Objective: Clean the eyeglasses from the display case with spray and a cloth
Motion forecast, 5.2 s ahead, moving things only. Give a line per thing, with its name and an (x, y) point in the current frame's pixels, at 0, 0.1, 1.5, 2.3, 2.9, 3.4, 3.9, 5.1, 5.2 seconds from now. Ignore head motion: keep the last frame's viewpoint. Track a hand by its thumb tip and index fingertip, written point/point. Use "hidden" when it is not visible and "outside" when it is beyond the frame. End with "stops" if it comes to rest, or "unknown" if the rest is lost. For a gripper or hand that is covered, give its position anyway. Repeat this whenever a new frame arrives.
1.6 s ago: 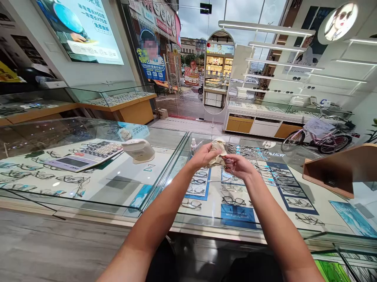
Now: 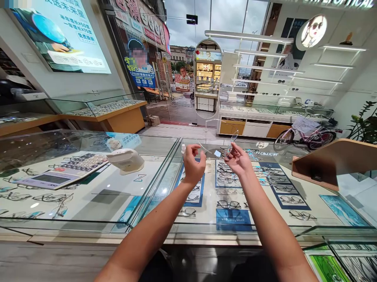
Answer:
clear thin-framed eyeglasses: (217, 153) (218, 153) (220, 148) (223, 111) (226, 107) (224, 102) (224, 101) (225, 96) (225, 97)
left hand: (202, 152)/(200, 148) (205, 154)/(204, 150) (204, 146)/(204, 147) (200, 106)/(201, 101) (201, 105)/(202, 102) (201, 104)/(202, 96) (200, 108)/(201, 95) (202, 108)/(201, 90) (205, 109)/(201, 90)
right hand: (232, 143)/(233, 145) (231, 143)/(232, 145) (237, 142)/(235, 140) (248, 110)/(245, 107) (253, 108)/(251, 103) (251, 109)/(249, 97) (248, 111)/(250, 93) (248, 114)/(251, 90) (248, 114)/(252, 89)

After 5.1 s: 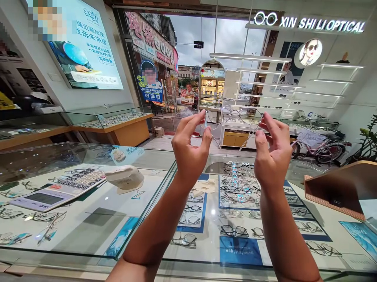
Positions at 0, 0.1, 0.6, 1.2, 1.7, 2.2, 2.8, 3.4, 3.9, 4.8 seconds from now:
clear thin-framed eyeglasses: (233, 118) (234, 118) (236, 119) (233, 125) (230, 126) (231, 128) (229, 126) (230, 128) (227, 126) (230, 126)
left hand: (208, 129)/(209, 111) (212, 130)/(208, 111) (213, 131)/(211, 112) (205, 126)/(205, 118) (205, 125)/(206, 121) (208, 129)/(213, 125) (204, 125)/(206, 120) (206, 128)/(211, 123) (202, 125)/(202, 120) (205, 124)/(205, 120)
right hand: (259, 135)/(262, 111) (259, 136)/(263, 110) (262, 134)/(264, 112) (261, 129)/(260, 119) (258, 129)/(256, 124) (256, 128)/(257, 125) (254, 129)/(254, 125) (253, 128)/(254, 126) (252, 131)/(249, 128) (256, 129)/(254, 125)

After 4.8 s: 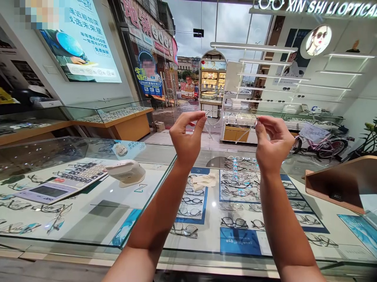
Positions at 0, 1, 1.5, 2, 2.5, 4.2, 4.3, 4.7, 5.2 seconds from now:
clear thin-framed eyeglasses: (231, 120) (233, 155) (225, 177) (223, 179) (227, 169) (269, 167) (268, 168) (265, 169) hidden
left hand: (205, 117)/(206, 114) (215, 152)/(216, 151) (220, 168)/(221, 169) (223, 170)/(221, 168) (225, 169)/(222, 173) (264, 167)/(265, 169) (264, 169)/(264, 170) stops
right hand: (259, 122)/(257, 119) (256, 156)/(254, 154) (233, 182)/(232, 182) (228, 187)/(225, 188) (231, 174)/(230, 173) unknown

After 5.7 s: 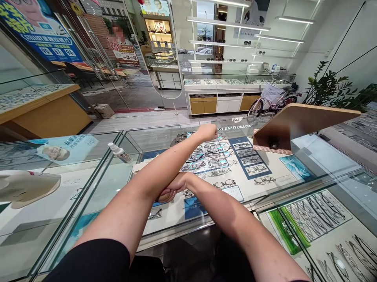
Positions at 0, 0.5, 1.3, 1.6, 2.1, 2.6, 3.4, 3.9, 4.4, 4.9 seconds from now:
dark-rimmed eyeglasses: hidden (188, 131) (154, 149) (149, 145) (151, 148) (156, 146) (156, 147) (165, 147) (152, 148) (151, 151)
left hand: (215, 138)/(216, 138) (185, 133)/(182, 137) (150, 152)/(155, 152) (144, 152)/(151, 152) (146, 152)/(153, 151) (148, 152)/(151, 156) (151, 153)/(154, 155) (155, 155)/(158, 157) (134, 147)/(140, 150) (140, 149)/(145, 150)
right hand: (167, 199)/(166, 190) (166, 203)/(166, 189) (173, 132)/(187, 148) (164, 144)/(182, 156) (155, 156)/(158, 153) (172, 144)/(173, 144) (159, 152)/(173, 158) (167, 152)/(169, 139) (168, 149)/(175, 157) (159, 156)/(161, 151)

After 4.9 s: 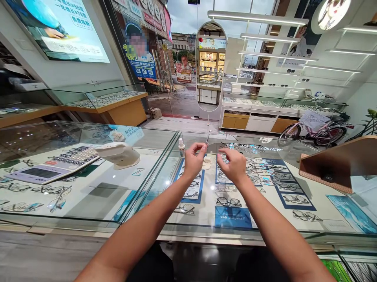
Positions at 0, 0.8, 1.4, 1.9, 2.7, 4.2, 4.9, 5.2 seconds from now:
dark-rimmed eyeglasses: (212, 150) (219, 150) (222, 148) (219, 148) (212, 155) (215, 152) stops
small white spray bottle: (181, 146) (181, 146) (183, 140) (195, 150) (201, 154) (174, 141) (177, 141) (177, 143)
left hand: (207, 146)/(207, 148) (196, 143)/(196, 139) (191, 141)/(188, 139) (190, 133)/(198, 154) (205, 144)/(202, 162) (180, 145)/(177, 141) (183, 143)/(176, 137) (197, 178)/(188, 169)
right hand: (218, 155)/(218, 152) (216, 155)/(215, 152) (221, 152)/(217, 153) (219, 151)/(217, 156) (212, 156)/(211, 163) (224, 148)/(221, 151) stops

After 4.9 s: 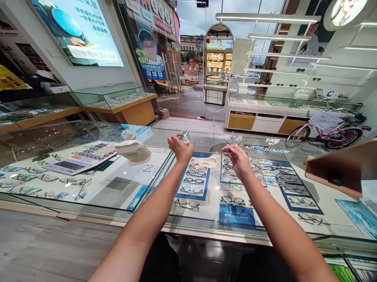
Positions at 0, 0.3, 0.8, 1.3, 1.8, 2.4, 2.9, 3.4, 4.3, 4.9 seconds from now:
beige cleaning cloth: (204, 162) (204, 162) (213, 159) (205, 160) (205, 158) (216, 159) (214, 164) (205, 153) (204, 145) (209, 149)
left hand: (190, 142)/(184, 136) (203, 175)/(195, 166) (205, 151)/(203, 150) (210, 142)/(206, 145) (204, 136)/(202, 144) (210, 144)/(207, 147) (216, 158)/(217, 160) (212, 146)/(211, 146) (205, 156)/(212, 140) (214, 156)/(218, 142)
right hand: (230, 147)/(227, 149) (229, 146)/(227, 150) (229, 147)/(227, 150) (229, 147)/(227, 150) (228, 149)/(225, 152) (233, 146)/(230, 148) (231, 147)/(228, 149) (234, 145)/(231, 148) (220, 155)/(219, 160) (229, 148)/(227, 150)

